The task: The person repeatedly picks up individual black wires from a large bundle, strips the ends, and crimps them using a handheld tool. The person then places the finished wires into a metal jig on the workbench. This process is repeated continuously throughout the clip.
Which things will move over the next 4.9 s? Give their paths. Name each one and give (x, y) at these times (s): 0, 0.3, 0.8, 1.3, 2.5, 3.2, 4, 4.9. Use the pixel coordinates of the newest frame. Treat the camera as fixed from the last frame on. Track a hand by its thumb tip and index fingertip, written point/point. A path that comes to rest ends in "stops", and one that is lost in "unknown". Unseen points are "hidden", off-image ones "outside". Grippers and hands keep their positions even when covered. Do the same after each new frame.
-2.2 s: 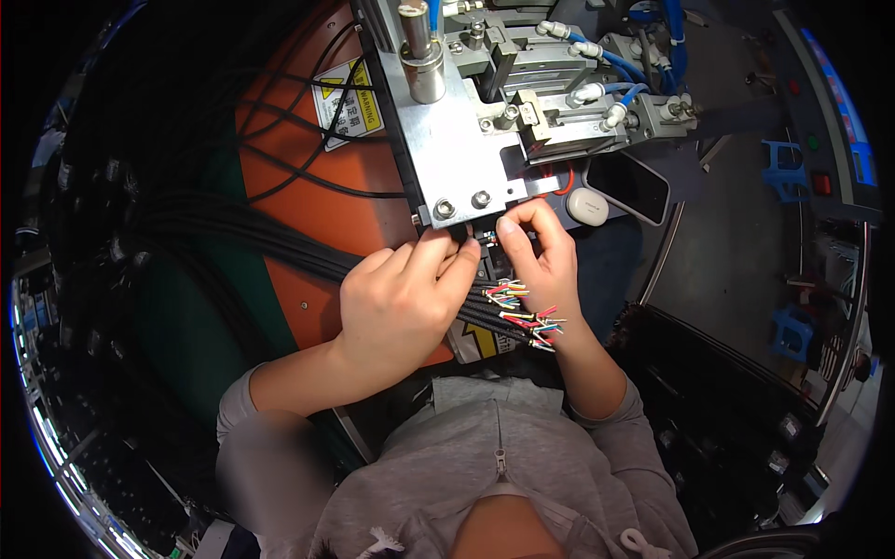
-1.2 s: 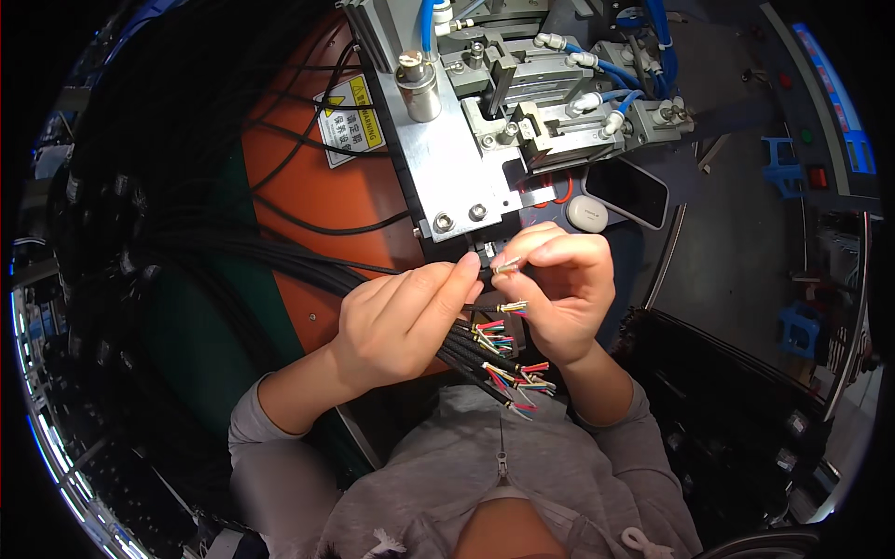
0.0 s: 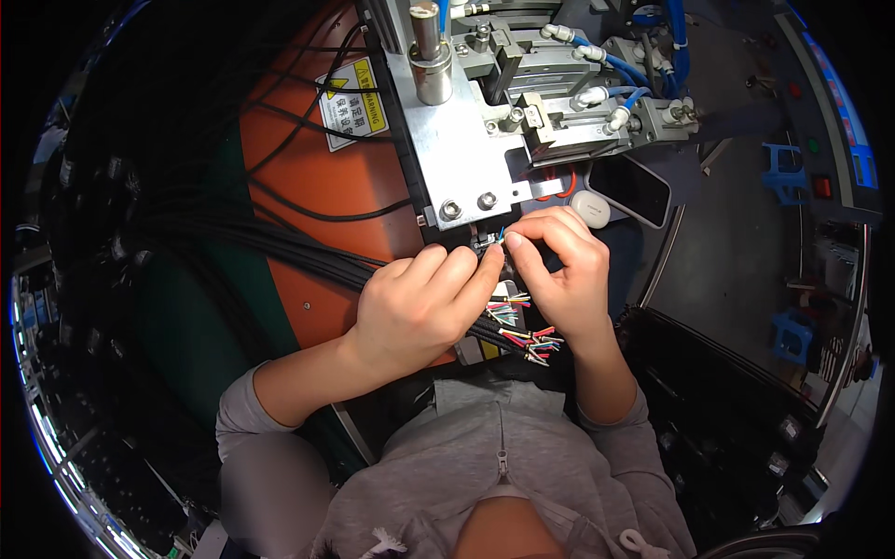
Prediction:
black cable with colored wire ends: hidden hidden hidden (469, 287) (466, 257) (474, 256) (471, 250) hidden
left hand: (466, 280)/(496, 248) (461, 273)/(493, 245) (462, 269)/(484, 238) (452, 279)/(462, 257) (473, 277)/(463, 269) (470, 284)/(489, 260) (463, 271)/(493, 245) (442, 281)/(456, 249)
right hand: (510, 238)/(518, 236) (509, 245)/(517, 247) (503, 235)/(506, 237) (502, 296)/(501, 284) (493, 257)/(508, 249) (510, 264)/(525, 257) (506, 238)/(514, 240) (484, 295)/(476, 270)

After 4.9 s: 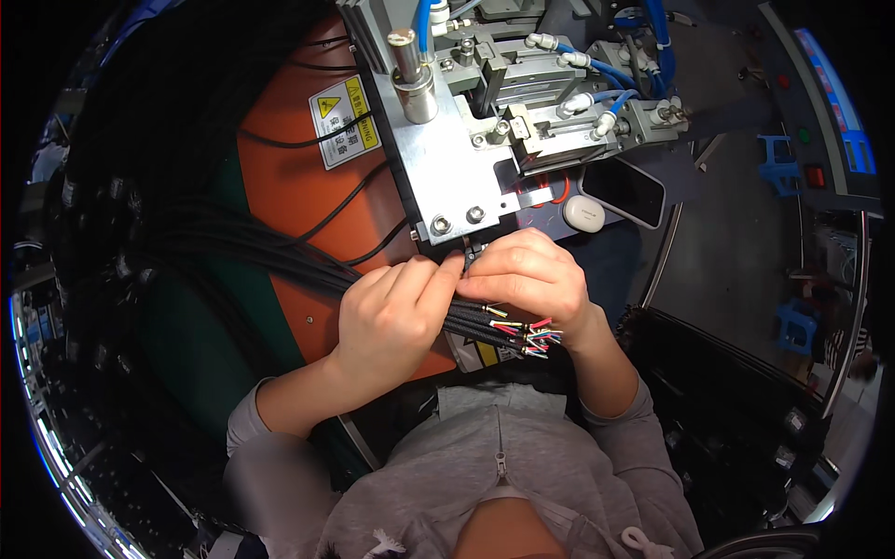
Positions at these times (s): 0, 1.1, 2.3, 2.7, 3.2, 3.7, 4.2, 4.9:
bundle of black cables with colored wire ends: (408, 299) (410, 306) (413, 298) (409, 301) (403, 305) (409, 309) (417, 309) (427, 263)
black cable with colored wire ends: (454, 289) (465, 268) (460, 252) hidden hidden hidden hidden hidden
black cable with colored wire ends: hidden hidden hidden (464, 290) (464, 276) (461, 265) (467, 259) hidden
left hand: (438, 292)/(450, 260) (454, 293)/(462, 269) (446, 283)/(465, 253) (447, 293)/(461, 264) (463, 288)/(459, 261) (453, 285)/(458, 265) (457, 296)/(475, 261) (478, 263)/(479, 248)
right hand: (480, 304)/(470, 280) (495, 261)/(515, 256) (491, 243)/(501, 243) (483, 305)/(485, 286) (471, 273)/(481, 257) (480, 260)/(500, 258) (501, 243)/(508, 244) (521, 216)/(523, 219)

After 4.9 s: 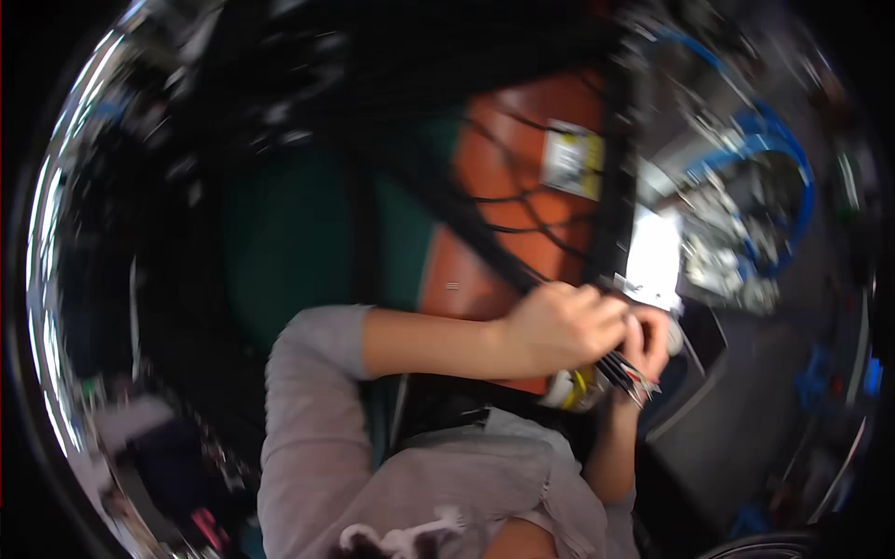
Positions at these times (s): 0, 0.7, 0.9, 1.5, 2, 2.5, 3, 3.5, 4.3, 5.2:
bundle of black cables with colored wire ends: (557, 310) (592, 240) (597, 219) (573, 301) (537, 339) (538, 344) (541, 346) (537, 345) (538, 345) (530, 337)
black cable with colored wire ends: hidden hidden hidden hidden (602, 340) (588, 331) (595, 331) (594, 332) (592, 327) (584, 321)
left hand: (594, 333)/(603, 323) (627, 280)/(621, 273) (643, 263)/(634, 248) (604, 328)/(598, 323) (581, 355)/(597, 338) (575, 343)/(584, 337) (572, 347)/(601, 332) (570, 353)/(605, 335) (572, 340)/(607, 332) (560, 336)/(573, 325)
right hand: (629, 316)/(628, 319) (624, 254)/(629, 254) (614, 240)/(620, 240) (661, 314)/(668, 313) (604, 344)/(615, 334) (608, 335)/(620, 334) (615, 346)/(625, 345) (610, 342)/(622, 344) (616, 335)/(618, 339) (613, 326)/(621, 328)

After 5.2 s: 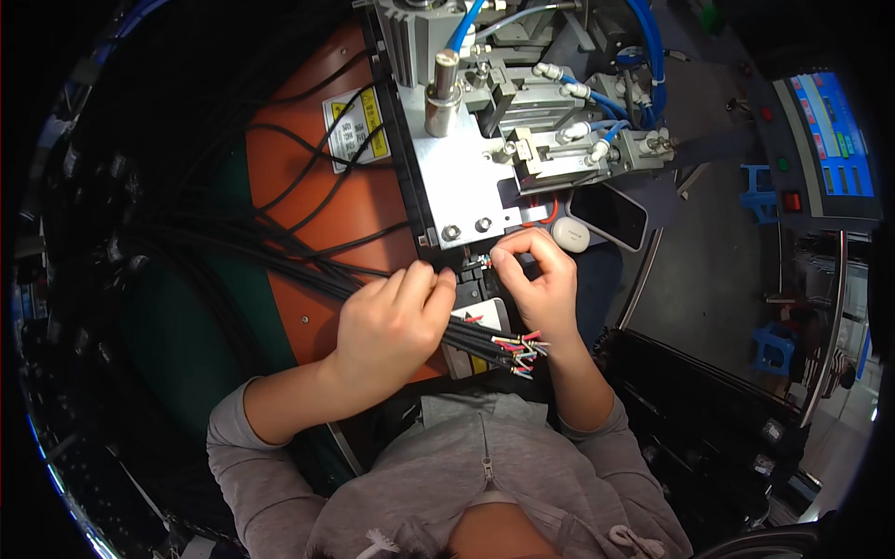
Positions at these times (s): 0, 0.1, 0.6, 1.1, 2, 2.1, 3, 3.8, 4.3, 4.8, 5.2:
black cable with colored wire ends: hidden hidden (481, 299) (470, 284) (466, 269) (465, 271) (457, 263) hidden hidden hidden hidden
black cable with colored wire ends: hidden hidden hidden hidden hidden hidden hidden (483, 285) (474, 291) (468, 281) (464, 270)
left hand: (437, 297)/(442, 280) (436, 295)/(437, 281) (456, 316)/(477, 281) (467, 301)/(463, 280) (455, 295)/(480, 267) (454, 300)/(477, 270) (446, 295)/(464, 271) (464, 312)/(485, 283) (469, 304)/(464, 287) (453, 313)/(473, 277) (449, 308)/(482, 268)
right hand: (494, 255)/(503, 254) (498, 262)/(510, 248) (490, 307)/(506, 295) (479, 285)/(486, 270) (496, 260)/(505, 264) (497, 269)/(506, 272) (495, 253)/(500, 256) (493, 295)/(510, 290) (478, 294)/(488, 274) (507, 283)/(515, 280) (497, 260)/(503, 261)

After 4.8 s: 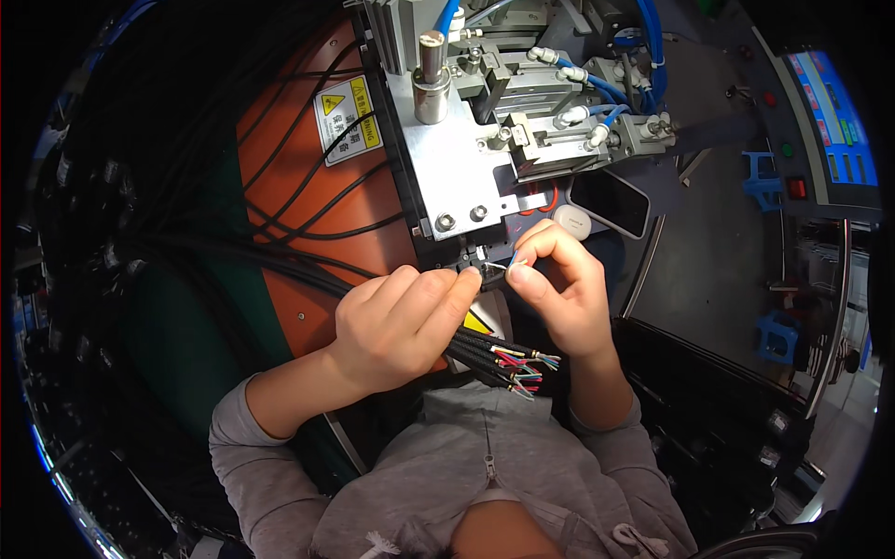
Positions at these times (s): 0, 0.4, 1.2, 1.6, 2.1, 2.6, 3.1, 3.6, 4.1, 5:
bundle of black cables with colored wire ends: (406, 319) (416, 318) (412, 304) (405, 307) (409, 319) (408, 318) (411, 327) (418, 319) (416, 301) (406, 314)
black cable with colored wire ends: (467, 271) (463, 261) (461, 252) hidden hidden hidden hidden hidden hidden hidden
black cable with colored wire ends: hidden hidden hidden hidden (474, 281) (466, 276) (473, 288) (466, 263) (464, 255) hidden
left hand: (452, 304)/(471, 267) (448, 299)/(482, 258) (441, 278)/(464, 252) (437, 282)/(438, 264) (470, 305)/(466, 276) (465, 294)/(463, 281) (461, 309)/(488, 284) (452, 292)/(472, 260) (453, 282)/(467, 257) (462, 301)/(484, 267)
right hand: (507, 272)/(516, 269) (497, 249)/(503, 250) (489, 246)/(494, 241) (515, 312)/(524, 296) (487, 284)/(506, 261) (484, 270)/(503, 263) (512, 277)/(507, 274) (498, 258)/(502, 259) (492, 245)/(494, 247) (497, 298)/(510, 282)

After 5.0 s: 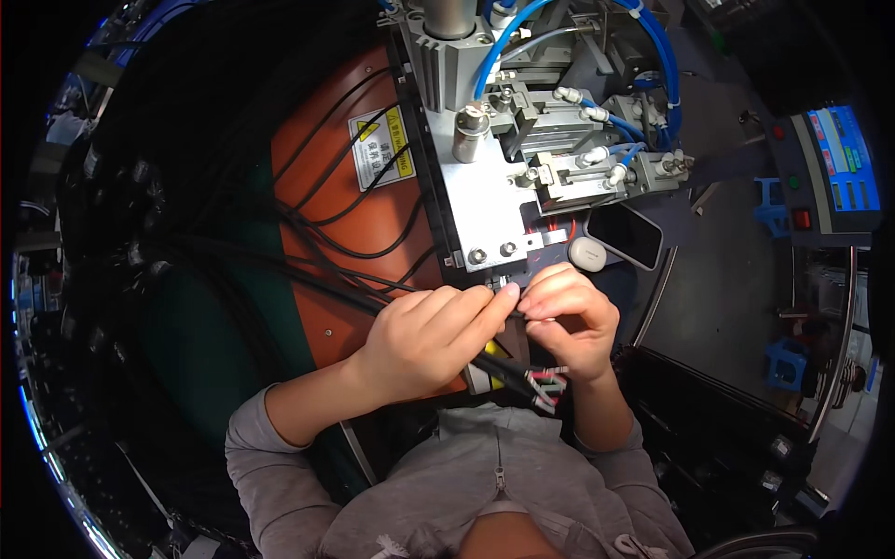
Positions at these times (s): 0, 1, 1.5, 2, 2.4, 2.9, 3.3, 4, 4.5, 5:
black cable with colored wire ends: (501, 312) (489, 293) (486, 291) (484, 284) hidden hidden hidden hidden hidden hidden
black cable with colored wire ends: hidden hidden hidden hidden hidden (520, 314) (521, 299) (493, 312) (494, 309) (493, 304)
left hand: (483, 326)/(506, 296) (477, 319)/(489, 295) (477, 311)/(498, 287) (472, 305)/(484, 284) (467, 309)/(468, 287) (473, 318)/(490, 295) (484, 325)/(496, 291) (488, 321)/(482, 312) (491, 324)/(485, 314) (476, 332)/(497, 300)
right hand: (517, 324)/(530, 310) (519, 305)/(526, 296) (518, 288)/(523, 287) (512, 273)/(516, 276) (530, 350)/(532, 329) (537, 326)/(547, 307) (545, 303)/(555, 290) (494, 317)/(502, 300) (506, 312)/(524, 300) (527, 302)/(531, 297)

